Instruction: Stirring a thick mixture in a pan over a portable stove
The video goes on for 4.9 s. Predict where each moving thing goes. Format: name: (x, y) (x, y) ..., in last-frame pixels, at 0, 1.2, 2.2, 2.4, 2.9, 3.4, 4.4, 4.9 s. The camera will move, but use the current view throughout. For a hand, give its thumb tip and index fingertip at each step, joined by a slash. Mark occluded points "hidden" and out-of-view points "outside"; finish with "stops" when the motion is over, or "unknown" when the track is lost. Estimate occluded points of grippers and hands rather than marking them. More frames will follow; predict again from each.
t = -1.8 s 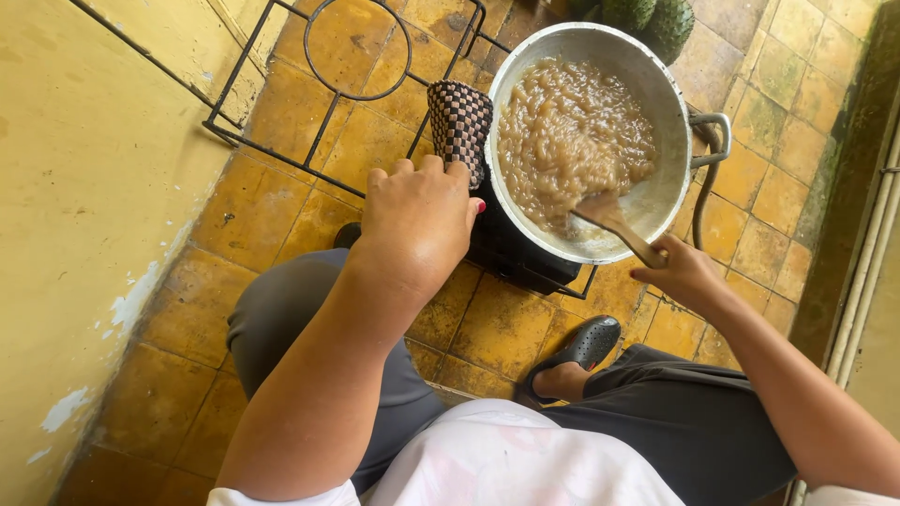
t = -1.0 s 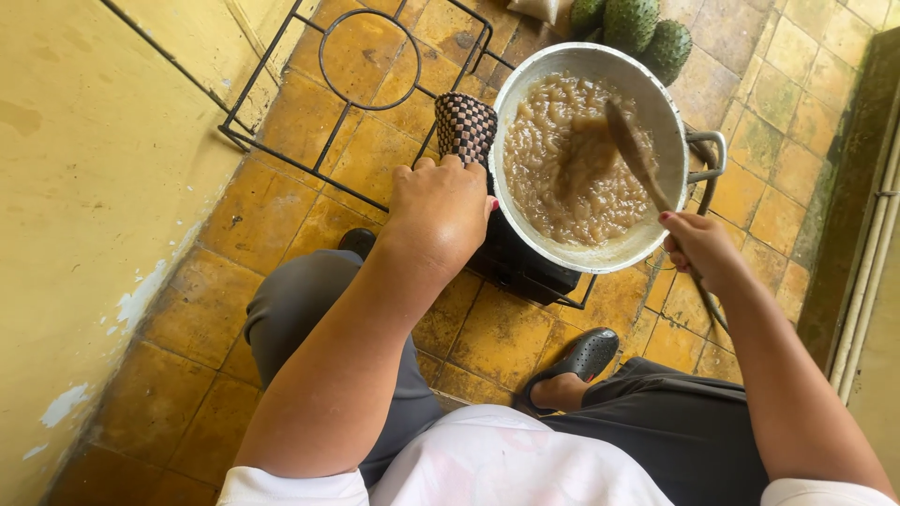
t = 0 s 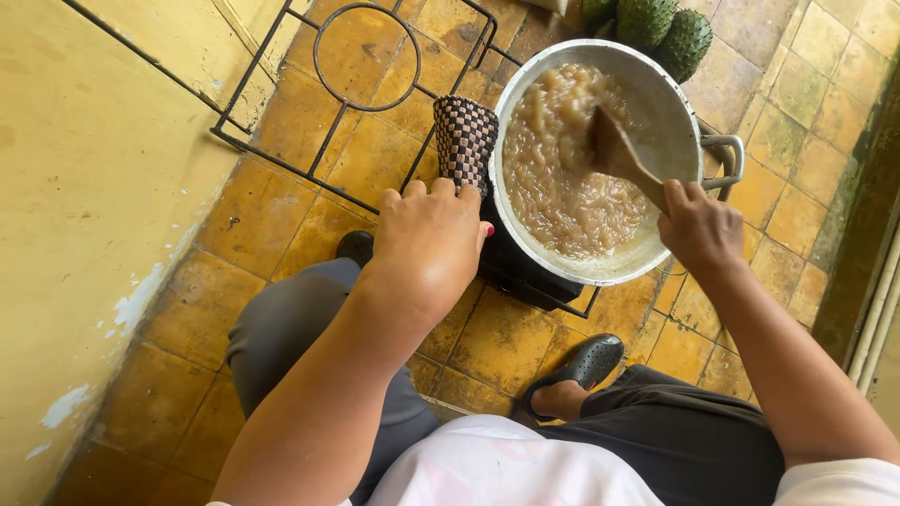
wooden spoon: (641, 177) (666, 207) (617, 199) (662, 196) (688, 262) (659, 272) (702, 310) (702, 310)
left hand: (486, 227)/(463, 211) (484, 227)/(463, 209) (486, 227)/(465, 206) (488, 221)/(468, 204) (498, 221)/(476, 204) (457, 214)/(433, 204) (457, 258)/(437, 220) (465, 272)/(443, 232)
right hand: (665, 211)/(673, 194) (706, 245)/(712, 216) (633, 217)/(613, 231) (668, 225)/(654, 240) (714, 298)/(746, 316) (673, 321)/(683, 282) (755, 356)/(745, 317) (766, 372)/(758, 335)

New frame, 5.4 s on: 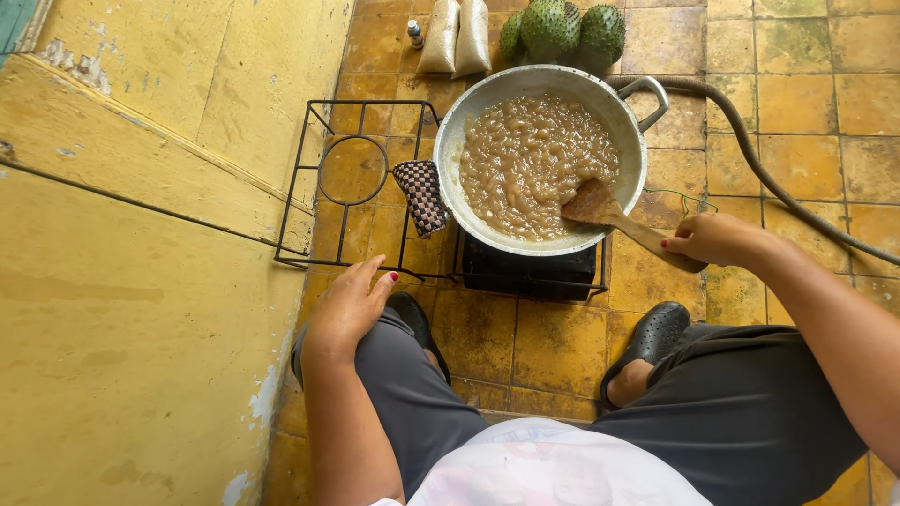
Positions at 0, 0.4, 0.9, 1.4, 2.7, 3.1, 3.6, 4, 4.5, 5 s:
wooden spoon: (630, 228) (627, 213) (629, 183) (625, 181) (661, 190) (532, 221) (581, 223) (505, 228) (507, 161) (561, 239)
right hand: (660, 244)/(684, 259) (649, 241)/(661, 235) (680, 209)/(682, 207) (678, 207)/(677, 200) (725, 203)/(725, 186) (571, 243)/(578, 241) (632, 232)/(641, 236) (530, 253)/(537, 254) (519, 166)/(507, 186) (603, 237)/(632, 258)

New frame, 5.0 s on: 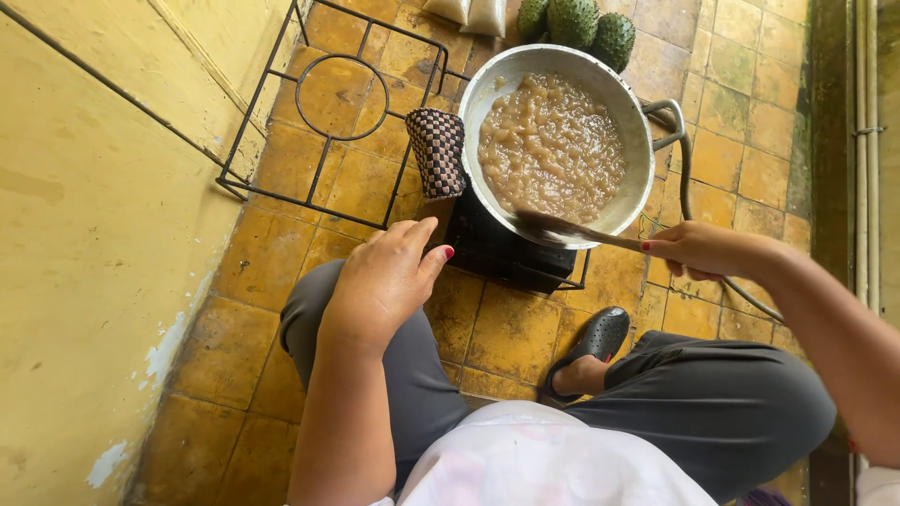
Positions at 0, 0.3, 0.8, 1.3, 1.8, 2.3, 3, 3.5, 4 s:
wooden spoon: (600, 238) (652, 201) (669, 196) (680, 181) (655, 129) (596, 90) (618, 157) (636, 200) (651, 185)
left hand: (443, 252)/(430, 222) (439, 255)/(427, 228) (439, 254)/(426, 225) (439, 260)/(426, 227) (434, 256)/(422, 224) (441, 248)/(428, 220) (444, 261)/(429, 230) (433, 251)/(416, 223) (429, 251)/(411, 226)
right hand: (643, 246)/(663, 271) (671, 216)/(701, 240) (689, 220)/(702, 231) (698, 214)/(713, 199) (692, 154)/(689, 128) (648, 98)/(632, 88) (670, 171)/(652, 152) (697, 227)/(673, 198) (688, 207)/(676, 181)

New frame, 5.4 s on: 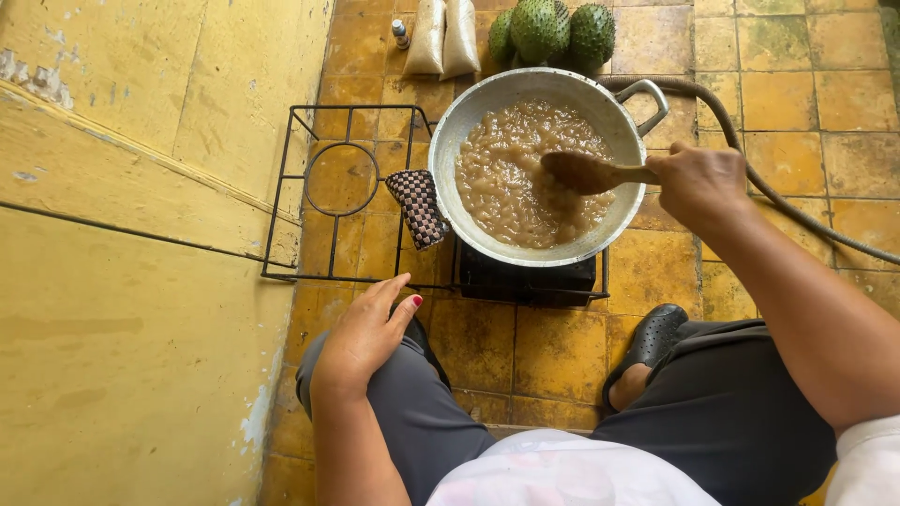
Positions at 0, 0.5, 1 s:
wooden spoon: (623, 174) (642, 190) (679, 184)
right hand: (667, 176)/(647, 176) (689, 190)/(672, 196) (726, 192)/(718, 195)

